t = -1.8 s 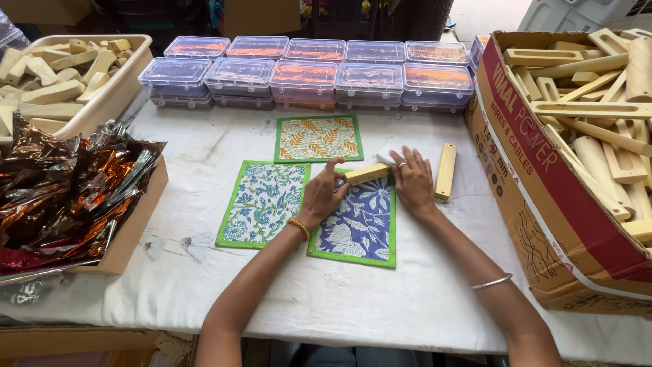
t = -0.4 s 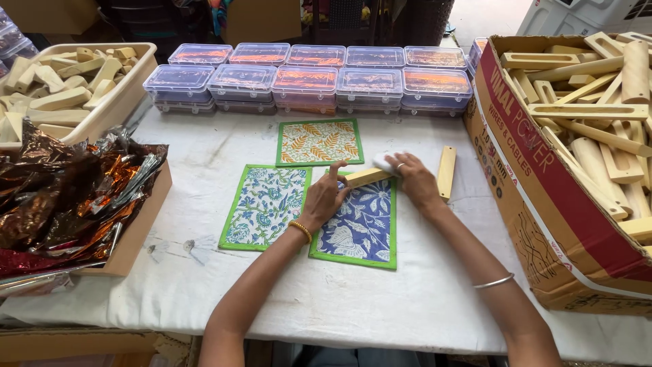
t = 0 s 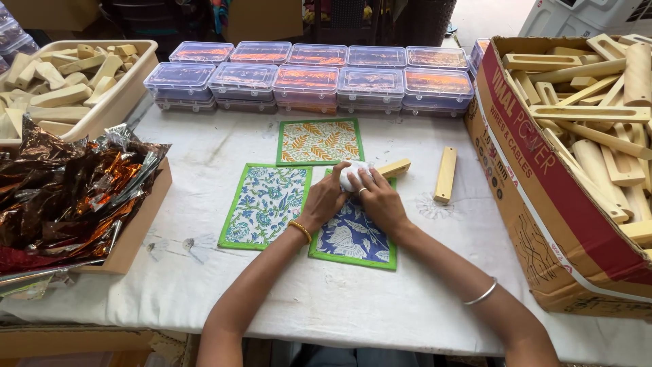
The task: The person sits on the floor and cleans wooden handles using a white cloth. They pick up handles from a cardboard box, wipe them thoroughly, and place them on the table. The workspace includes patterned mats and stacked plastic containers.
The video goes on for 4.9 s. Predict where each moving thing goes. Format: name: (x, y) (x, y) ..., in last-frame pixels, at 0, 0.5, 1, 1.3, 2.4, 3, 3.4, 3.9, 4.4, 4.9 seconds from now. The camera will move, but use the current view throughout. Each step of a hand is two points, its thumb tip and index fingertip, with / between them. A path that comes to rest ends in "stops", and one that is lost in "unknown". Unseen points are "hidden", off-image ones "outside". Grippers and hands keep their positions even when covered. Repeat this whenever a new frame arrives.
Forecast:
white cloth: (352, 175) (385, 169) (380, 171) (382, 166) (354, 181) (352, 175) (381, 171) (379, 170) (350, 182) (369, 176)
left hand: (349, 190)/(346, 164) (350, 192)/(347, 169) (354, 192)/(352, 172) (354, 187)/(356, 177) (343, 192)/(344, 171) (350, 193)/(343, 167) stops
right hand: (362, 189)/(351, 172) (389, 173)/(380, 160) (391, 177)/(382, 162) (394, 172)/(386, 163) (365, 189)/(363, 177) (363, 187)/(353, 165) (387, 176)/(386, 160) (369, 183)/(377, 158) (355, 194)/(351, 172) (374, 184)/(369, 169)

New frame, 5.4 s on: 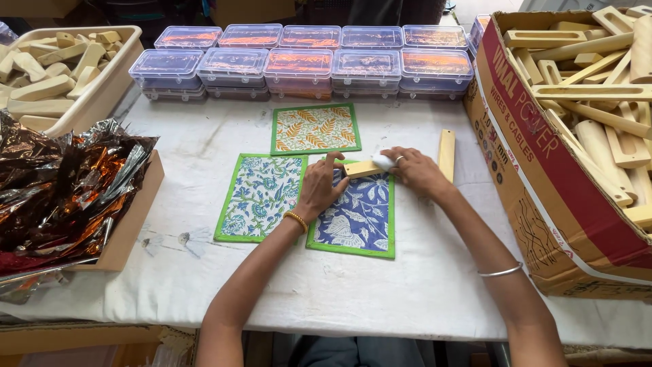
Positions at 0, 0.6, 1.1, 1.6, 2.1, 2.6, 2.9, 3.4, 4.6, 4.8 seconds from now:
slotted wooden handle: (375, 166) (365, 169) (365, 175) (364, 171) (367, 166) (370, 160) (371, 167) (370, 173) (358, 175) (359, 164)
white cloth: (383, 161) (386, 165) (384, 162) (385, 147) (397, 146) (421, 146) (401, 145) (402, 150) (376, 165) (372, 162)
left hand: (348, 179)/(340, 158) (353, 175)/(340, 160) (357, 185)/(339, 169) (362, 183)/(344, 178) (358, 179)/(346, 177) (359, 177)/(343, 170) (362, 184)/(347, 177) (364, 185)/(352, 181) (358, 185)/(348, 169) (348, 170)/(342, 157)
right hand: (388, 170)/(381, 154) (386, 176)/(381, 163) (381, 158)/(383, 163) (392, 152)/(388, 138) (409, 149)/(402, 141) (436, 144)/(433, 141) (414, 146)/(404, 135) (408, 150)/(398, 140) (368, 175)/(370, 157) (371, 169)/(375, 154)

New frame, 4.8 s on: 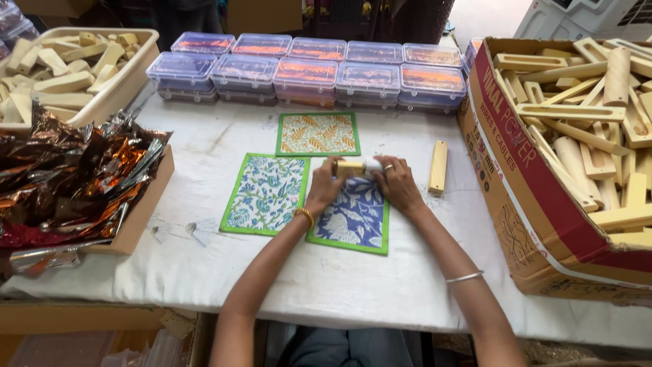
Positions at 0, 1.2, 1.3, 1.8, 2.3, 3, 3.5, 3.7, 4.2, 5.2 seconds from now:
white cloth: (373, 166) (367, 160) (364, 162) (368, 159) (359, 159) (375, 161) (357, 160) (370, 161) (364, 162) (356, 161)
left hand: (350, 173)/(344, 160) (338, 153)/(336, 157) (341, 158)/(341, 156) (336, 152)/(339, 153) (333, 153)/(336, 157) (330, 153)/(331, 158) (341, 160)/(340, 161) (341, 159)/(338, 163) (341, 159)/(340, 163) (351, 166)/(343, 158)
right hand: (372, 172)/(376, 159) (378, 163)/(368, 150) (376, 164)/(367, 151) (382, 163)/(370, 150) (371, 165)/(364, 151) (382, 163)/(380, 157) (365, 166)/(365, 159) (378, 164)/(375, 156) (370, 165)/(372, 159) (365, 165)/(365, 156)

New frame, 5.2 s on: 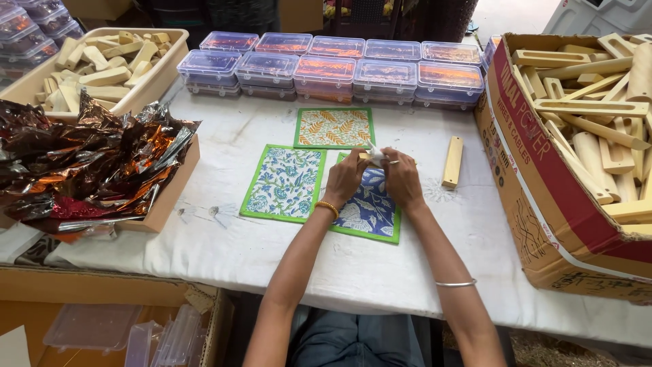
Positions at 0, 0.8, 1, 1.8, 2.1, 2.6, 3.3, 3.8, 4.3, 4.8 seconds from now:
slotted wooden handle: (369, 158) (363, 153) (391, 148) (394, 169) (388, 166) (382, 166) (382, 162) (377, 161) (385, 162) (377, 163)
white cloth: (375, 155) (379, 155) (406, 150) (419, 150) (415, 146) (413, 151) (415, 151) (407, 151) (361, 162) (397, 162)
left hand: (370, 159)/(363, 152) (368, 156)/(357, 141) (387, 170)/(376, 153) (385, 178)/(376, 174) (378, 169)/(373, 185) (379, 174)/(362, 175) (375, 171)/(360, 175) (369, 167)/(352, 165) (366, 168)/(360, 158) (366, 167)/(359, 163)
right hand: (384, 159)/(384, 151) (376, 164)/(384, 147) (392, 151)/(397, 147) (429, 144)/(419, 147) (421, 145)/(412, 141) (416, 152)/(413, 142) (417, 151)/(417, 138) (411, 152)/(406, 143) (374, 168)/(370, 158) (404, 161)/(403, 151)

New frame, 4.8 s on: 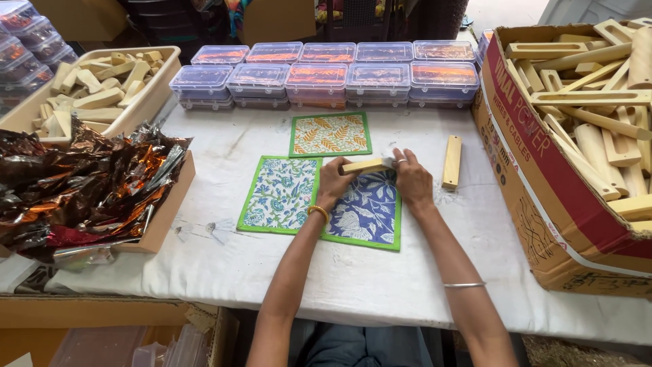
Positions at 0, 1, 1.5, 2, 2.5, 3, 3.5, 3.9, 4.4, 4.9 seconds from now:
white cloth: (390, 163) (372, 162) (376, 159) (376, 158) (374, 156) (375, 167) (359, 170) (391, 161) (392, 161) (358, 170)
left hand: (360, 170)/(353, 166) (363, 177)/(355, 158) (447, 319)/(492, 299) (402, 217)/(404, 181) (347, 165)/(344, 157) stops
right hand: (397, 161)/(396, 151) (378, 164)/(375, 153) (384, 163)/(384, 152) (388, 172)/(385, 152) (382, 162)/(384, 153) (380, 167)/(383, 162) (360, 176)/(362, 171) (395, 162)/(401, 158) (396, 160)/(401, 157) (365, 175)/(367, 171)

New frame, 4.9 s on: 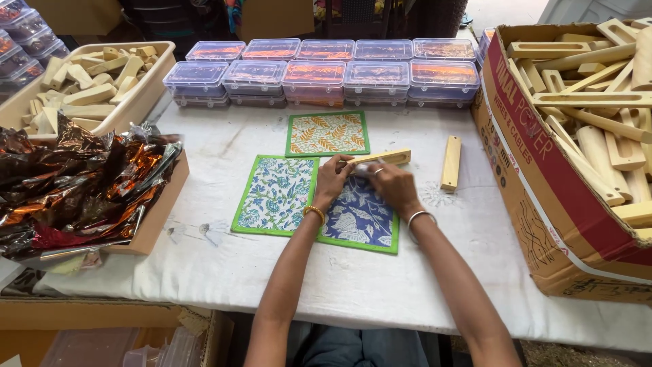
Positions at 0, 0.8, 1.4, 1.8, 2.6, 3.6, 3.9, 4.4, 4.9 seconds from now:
slotted wooden handle: (379, 160) (380, 162) (381, 162) (378, 162) (378, 161) (380, 162) (369, 161) (380, 164) (373, 172)
white cloth: (361, 169) (363, 165) (372, 162) (398, 144) (417, 136) (361, 166) (374, 158) (381, 160) (387, 162)
left hand: (354, 163)/(351, 158) (350, 161)/(351, 159) (350, 159)/(354, 158) (350, 159)/(355, 158) (361, 172)/(357, 155) (360, 170)/(356, 158) (356, 164)/(353, 147) (362, 169)/(367, 157) (370, 170)/(379, 159)
right hand: (368, 174)/(370, 171) (365, 175)/(351, 164) (381, 169)/(366, 155) (407, 155)/(403, 139) (420, 148)/(421, 130) (375, 169)/(365, 157) (383, 160)/(376, 155) (371, 161)/(367, 159) (396, 156)/(393, 158)

